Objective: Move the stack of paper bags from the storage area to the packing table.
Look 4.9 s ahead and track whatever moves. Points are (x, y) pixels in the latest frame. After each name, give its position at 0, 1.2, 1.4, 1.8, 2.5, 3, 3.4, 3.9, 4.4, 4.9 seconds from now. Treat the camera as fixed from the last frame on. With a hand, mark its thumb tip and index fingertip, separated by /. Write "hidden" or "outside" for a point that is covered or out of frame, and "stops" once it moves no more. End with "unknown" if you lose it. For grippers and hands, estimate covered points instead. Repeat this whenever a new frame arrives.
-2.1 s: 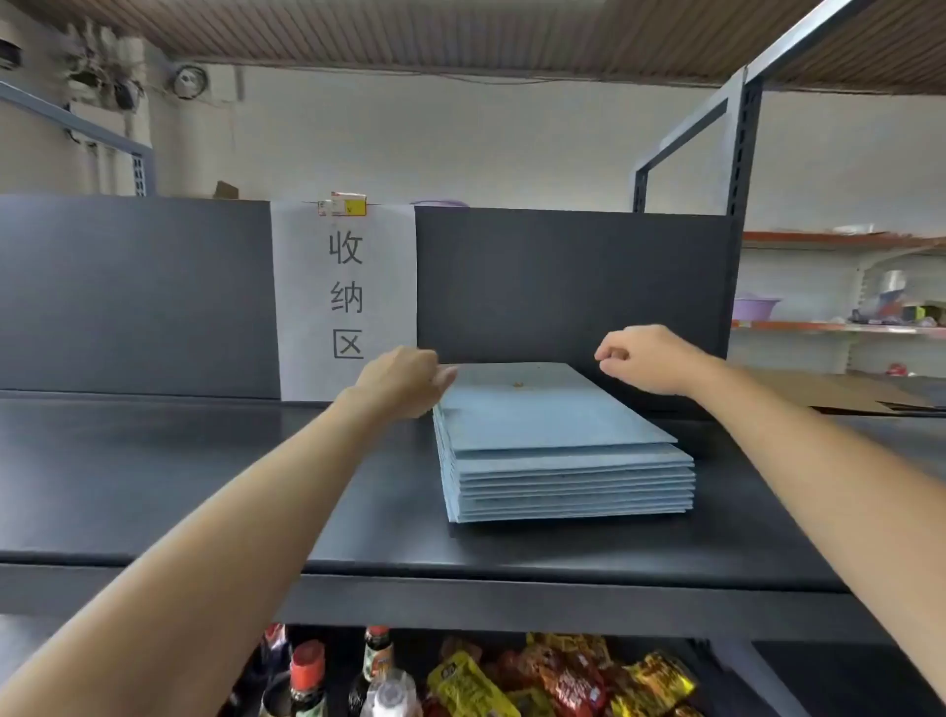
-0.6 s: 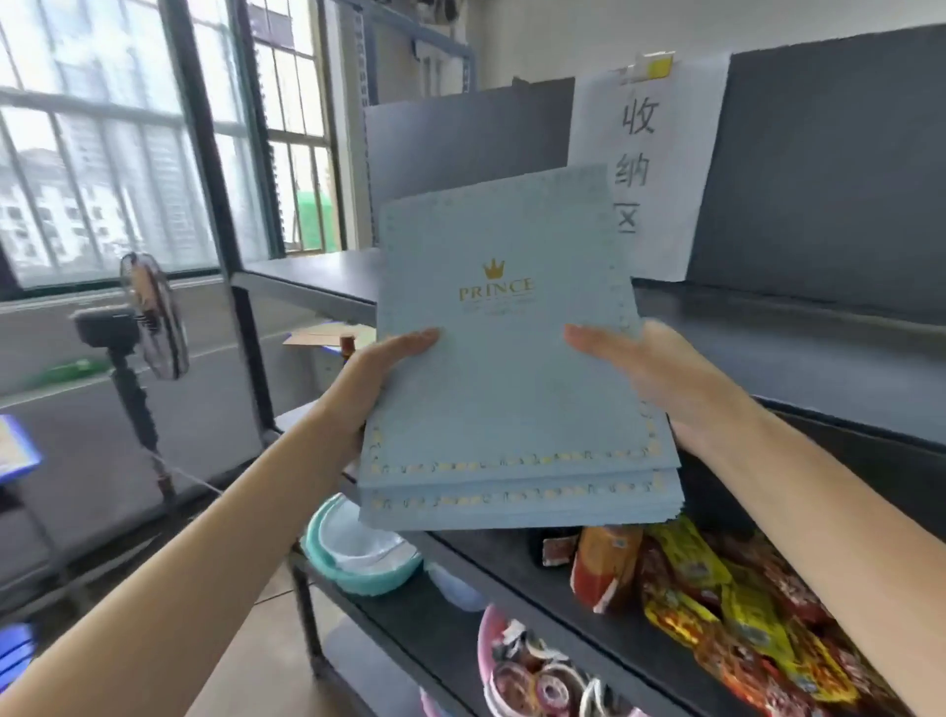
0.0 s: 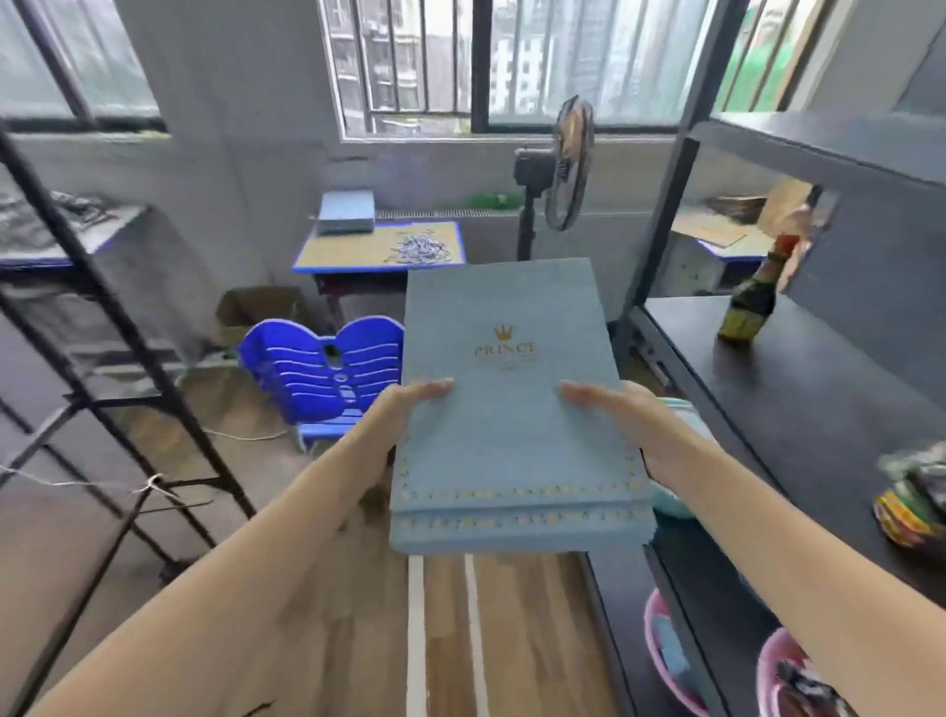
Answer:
stack of light blue paper bags: (514, 402) (474, 240) (466, 219) (475, 203) (444, 164) (431, 154) (409, 160) (374, 171) (339, 183) (341, 192)
left hand: (463, 387)/(458, 385) (440, 237)/(437, 247) (437, 217)/(436, 228) (449, 200)/(450, 211) (424, 166)/(423, 179) (413, 152)/(411, 169) (393, 153)/(388, 172) (358, 171)/(358, 183) (324, 185)/(326, 193) (328, 191)/(324, 201)
right hand: (561, 389)/(556, 390) (497, 229)/(495, 237) (487, 212)/(485, 221) (490, 196)/(491, 206) (456, 159)/(457, 168) (442, 150)/(443, 158) (418, 154)/(419, 163) (384, 165)/(386, 176) (349, 179)/(354, 190) (354, 193)/(363, 203)

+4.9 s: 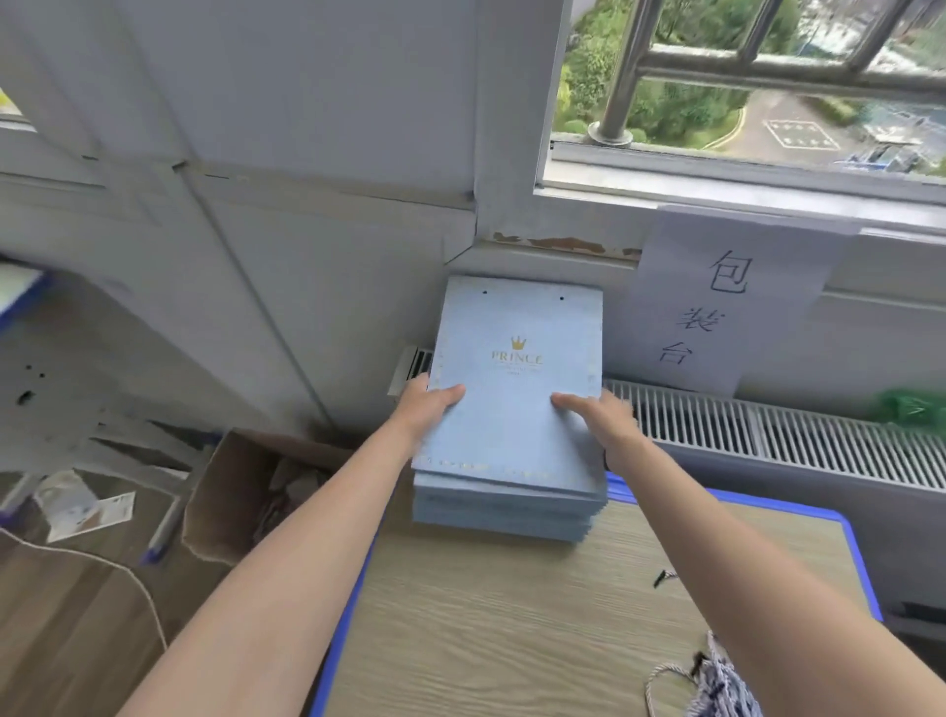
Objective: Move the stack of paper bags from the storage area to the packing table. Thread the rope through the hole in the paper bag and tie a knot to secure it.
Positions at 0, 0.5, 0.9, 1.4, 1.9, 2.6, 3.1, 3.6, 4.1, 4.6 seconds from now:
stack of light blue paper bags: (513, 396) (527, 402) (520, 558) stops
light blue paper bag: hidden hidden (585, 443) (553, 669) (480, 691) (476, 702) outside outside outside outside
left hand: (470, 384)/(451, 380) (478, 383)/(454, 364) (513, 408)/(507, 371) (525, 561)/(533, 532) outside/(585, 672) outside/(572, 695) outside outside outside outside
right hand: (554, 394)/(566, 395) (573, 391)/(579, 377) (677, 410)/(677, 414) (676, 672)/(692, 684) outside outside outside outside outside outside

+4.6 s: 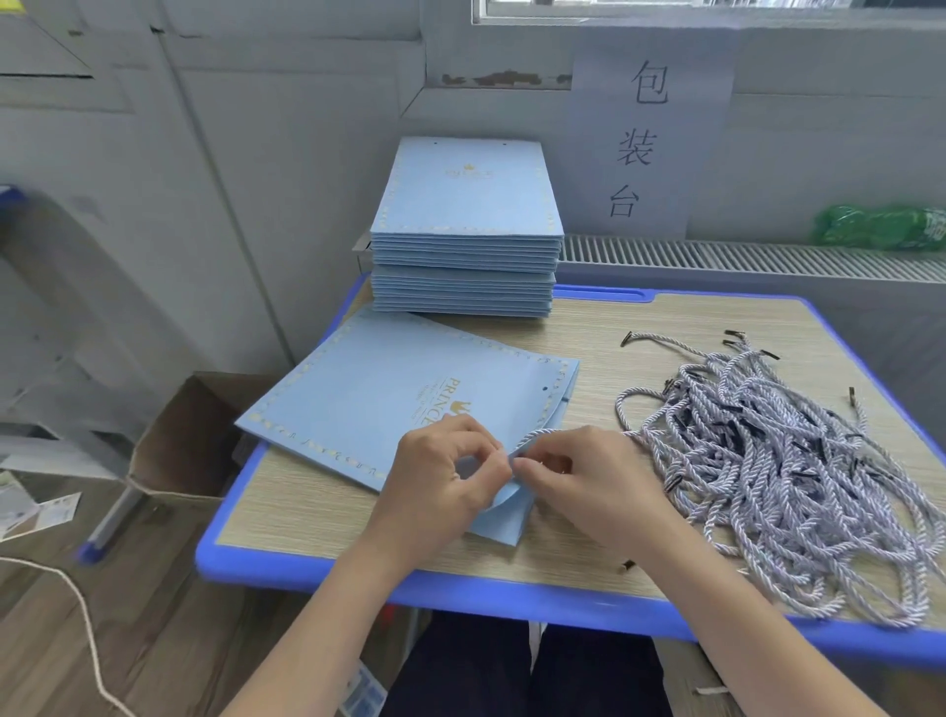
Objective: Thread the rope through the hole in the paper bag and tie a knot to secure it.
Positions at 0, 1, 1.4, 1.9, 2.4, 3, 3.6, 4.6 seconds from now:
light blue paper bag: (417, 414) (388, 400) (390, 401) (384, 411) (378, 411) (376, 411) (379, 409) (411, 411)
silver twisted rope handle: (538, 441) (535, 459) (521, 428) (519, 429) (501, 401) (490, 407) (490, 402) (516, 431)
left hand: (511, 456)/(508, 481) (503, 465)/(494, 422) (469, 430)/(490, 415) (524, 464)/(500, 412) (523, 456)/(499, 409) (515, 449)/(489, 422) (478, 408)/(487, 425) (451, 521)/(475, 468)
right hand: (509, 460)/(506, 474) (601, 468)/(607, 469) (614, 457)/(616, 449) (575, 416)/(561, 405) (522, 379)/(514, 382) (512, 386)/(501, 384) (508, 397)/(514, 394) (570, 424)/(551, 425)

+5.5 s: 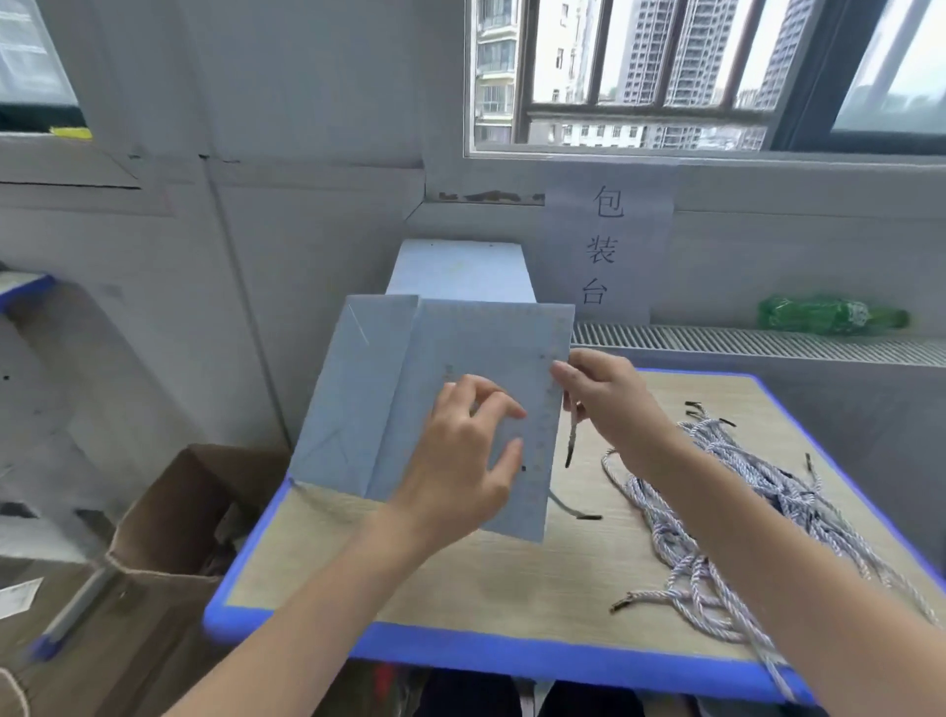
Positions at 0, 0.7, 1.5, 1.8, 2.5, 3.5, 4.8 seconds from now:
light blue paper bag: (436, 411) (409, 490) (414, 490) (410, 488) (412, 489) (399, 485) (377, 482)
silver twisted rope handle: (569, 451) (529, 516) stops
silver twisted rope handle: hidden (620, 531) (535, 523) (528, 523) (526, 527) (501, 515) (535, 525)
left hand: (518, 437)/(518, 420) (543, 537)/(519, 488) (542, 567)/(512, 497) (536, 561)/(508, 503) (526, 556)/(497, 524) (495, 522)/(495, 515) (494, 535)/(474, 515)
right hand: (552, 363)/(555, 387) (591, 540)/(587, 542) (523, 522)/(511, 517) (513, 519)/(502, 522) (501, 536)/(485, 544) (505, 531)/(510, 540) (612, 522)/(614, 514)

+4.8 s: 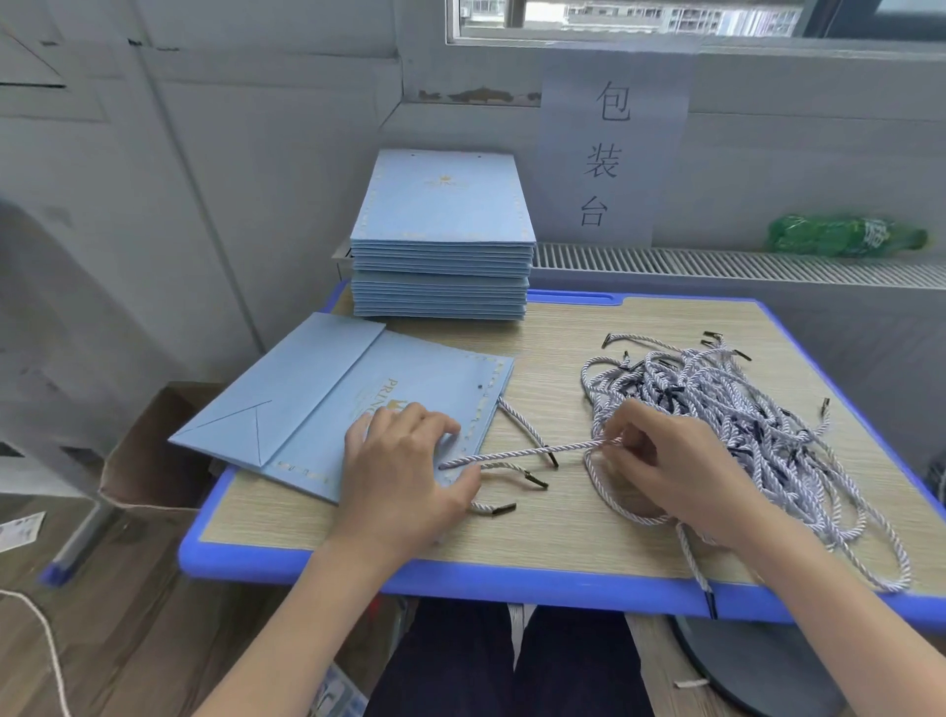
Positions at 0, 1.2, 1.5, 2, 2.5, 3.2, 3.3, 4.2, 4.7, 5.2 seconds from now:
light blue paper bag: (355, 411) (357, 416) (359, 418) (364, 425) (366, 428) (372, 425) (372, 427) (357, 417) (427, 313) (515, 232)
silver twisted rope handle: (517, 429) (517, 429) (517, 429) (517, 429) (517, 429) (517, 429) (517, 429) (517, 429) (535, 263) outside
silver twisted rope handle: (525, 452) (502, 418) (505, 416) (487, 390) (471, 402) (475, 391) (476, 391) (486, 419) (506, 266) (509, 87)
left hand: (481, 463)/(461, 443) (454, 429)/(447, 434) (503, 442)/(465, 395) (507, 466)/(476, 408) (500, 461)/(470, 424) (474, 416)/(457, 444) (474, 417)/(457, 446) (490, 423)/(467, 414) (476, 201)/(469, 215) (514, 32)/(525, 28)
right hand: (604, 447)/(607, 439) (544, 401)/(538, 390) (555, 402)/(554, 398) (494, 388)/(491, 387) (479, 398)/(483, 394) (525, 386)/(517, 391) (510, 400)/(506, 402) (575, 416)/(577, 418) (485, 227)/(481, 250) (548, 31)/(554, 59)

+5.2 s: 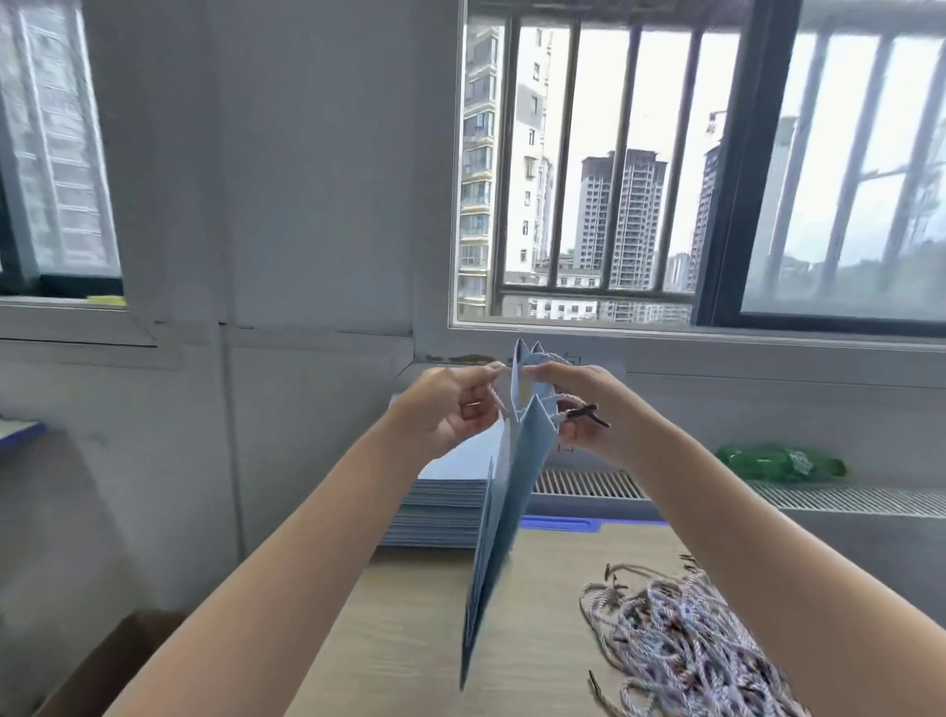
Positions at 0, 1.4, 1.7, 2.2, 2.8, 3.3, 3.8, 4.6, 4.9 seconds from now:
light blue paper bag: (506, 495) (500, 520) (495, 519) (513, 513) (494, 548) (506, 528) (457, 591) outside outside
silver twisted rope handle: (569, 411) (588, 481) (583, 487) (590, 476) (529, 544) hidden hidden hidden hidden
silver twisted rope handle: (498, 402) (421, 462) (414, 473) (433, 456) (458, 497) (443, 513) (440, 540) outside outside
left hand: (500, 372)/(507, 376) (390, 496)/(386, 499) (390, 508)/(388, 507) (387, 485)/(383, 484) (496, 439)/(497, 440) (462, 439)/(472, 437) (413, 432)/(417, 419) (457, 577)/(454, 558) (461, 600)/(459, 540)
right hand: (521, 377)/(525, 387) (611, 499)/(618, 525) (597, 503)/(607, 538) (606, 472)/(621, 496) (542, 449)/(517, 441) (508, 447)/(528, 452) (566, 424)/(540, 434) (477, 586)/(466, 574) (471, 593)/(450, 553)

